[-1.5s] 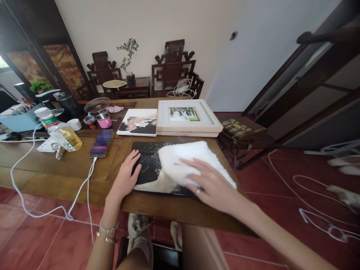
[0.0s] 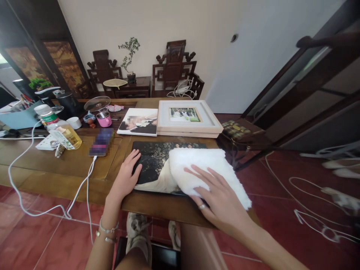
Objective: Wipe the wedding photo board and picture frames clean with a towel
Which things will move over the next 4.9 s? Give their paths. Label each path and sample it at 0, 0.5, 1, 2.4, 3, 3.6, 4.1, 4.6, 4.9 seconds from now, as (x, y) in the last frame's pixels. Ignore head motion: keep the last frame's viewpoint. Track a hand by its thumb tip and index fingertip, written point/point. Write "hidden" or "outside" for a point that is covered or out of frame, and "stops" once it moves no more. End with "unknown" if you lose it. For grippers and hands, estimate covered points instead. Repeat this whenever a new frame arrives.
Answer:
white towel: (206, 175) (202, 167) (186, 189) (190, 171) (196, 162) (191, 167) (182, 188) (192, 150) (187, 172)
right hand: (194, 191)/(193, 195) (193, 183)/(189, 186) (184, 217)/(178, 221) (181, 191)/(175, 193) (186, 177)/(184, 179) (185, 185)/(178, 187) (178, 215)/(175, 220) (182, 161)/(179, 160) (179, 194)/(174, 196)

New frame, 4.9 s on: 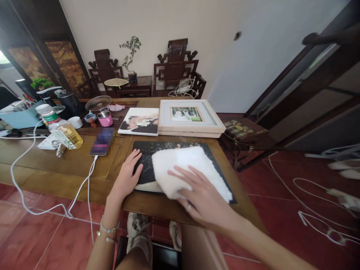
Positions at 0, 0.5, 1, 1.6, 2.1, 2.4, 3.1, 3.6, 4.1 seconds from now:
white towel: (188, 173) (190, 153) (180, 186) (197, 155) (182, 165) (200, 155) (204, 162) (198, 169) (207, 153)
right hand: (181, 194)/(175, 196) (179, 164)/(175, 162) (175, 213)/(170, 215) (183, 166)/(181, 165) (176, 183)/(171, 183) (189, 168)/(187, 169) (194, 175)/(191, 175) (188, 187)/(185, 190) (197, 165)/(196, 165)

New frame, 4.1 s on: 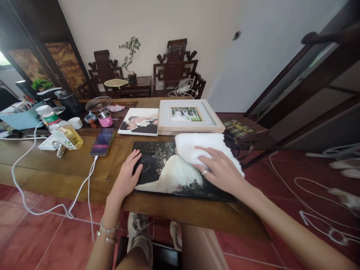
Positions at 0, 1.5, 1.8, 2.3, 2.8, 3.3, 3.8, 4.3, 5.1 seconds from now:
white towel: (206, 153) (182, 172) (185, 147) (188, 172) (168, 164) (199, 157) (158, 143) (202, 154) (210, 159)
right hand: (197, 165)/(196, 165) (176, 193)/(169, 194) (171, 155)/(167, 153) (183, 191)/(176, 193) (156, 183)/(150, 182) (187, 167)/(185, 171) (147, 146)/(145, 147) (193, 166)/(191, 168) (199, 169)/(198, 173)

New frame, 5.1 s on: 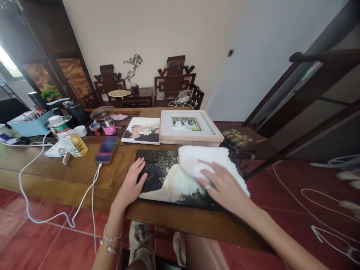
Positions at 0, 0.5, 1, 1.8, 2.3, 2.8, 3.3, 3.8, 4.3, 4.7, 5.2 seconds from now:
white towel: (211, 167) (211, 165) (218, 199) (210, 182) (197, 156) (186, 188) (182, 176) (181, 157) (180, 191) (178, 160) (196, 180)
right hand: (201, 178)/(200, 181) (202, 174)/(200, 178) (210, 218)/(209, 225) (201, 199)/(199, 203) (184, 163)/(182, 165) (179, 209)/(172, 209) (167, 192)/(161, 190) (165, 164)/(163, 162) (169, 213)/(163, 211) (161, 166)/(159, 164) (184, 192)/(179, 193)

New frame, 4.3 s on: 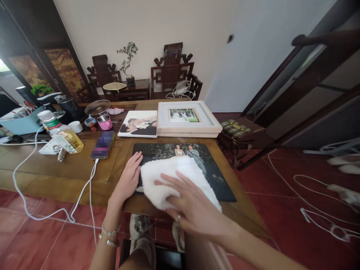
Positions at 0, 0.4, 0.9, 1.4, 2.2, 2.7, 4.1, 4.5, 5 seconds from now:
white towel: (178, 184) (175, 153) (193, 172) (167, 171) (163, 171) (188, 157) (205, 156) (212, 162) (206, 157)
left hand: (140, 166)/(145, 156) (140, 165)/(146, 155) (140, 165)/(146, 156) (136, 161)/(138, 150) (130, 161)/(135, 148) (144, 166)/(148, 158) stops
right hand: (167, 206)/(161, 204) (158, 160)/(156, 158) (182, 185)/(176, 185) (152, 191)/(147, 191) (150, 197)/(146, 195) (172, 165)/(171, 165) (197, 166)/(202, 172) (201, 175)/(204, 181) (197, 168)/(200, 174)

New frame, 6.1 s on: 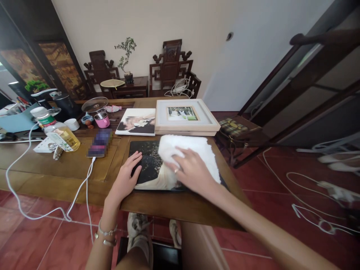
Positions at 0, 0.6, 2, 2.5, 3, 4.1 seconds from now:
white towel: (188, 157) (199, 149) (187, 182) (209, 189) (266, 205) (243, 213)
large dark wedding photo board: (175, 165) (175, 165) (176, 176) (203, 163) (263, 132) (190, 173)
left hand: (142, 166)/(145, 157) (141, 166)/(146, 157) (113, 168)/(117, 156) (134, 173)/(139, 162) (155, 177)/(141, 157) (145, 171)/(141, 153)
right hand: (171, 164)/(170, 164) (182, 153)/(182, 154) (164, 212)/(168, 209) unknown

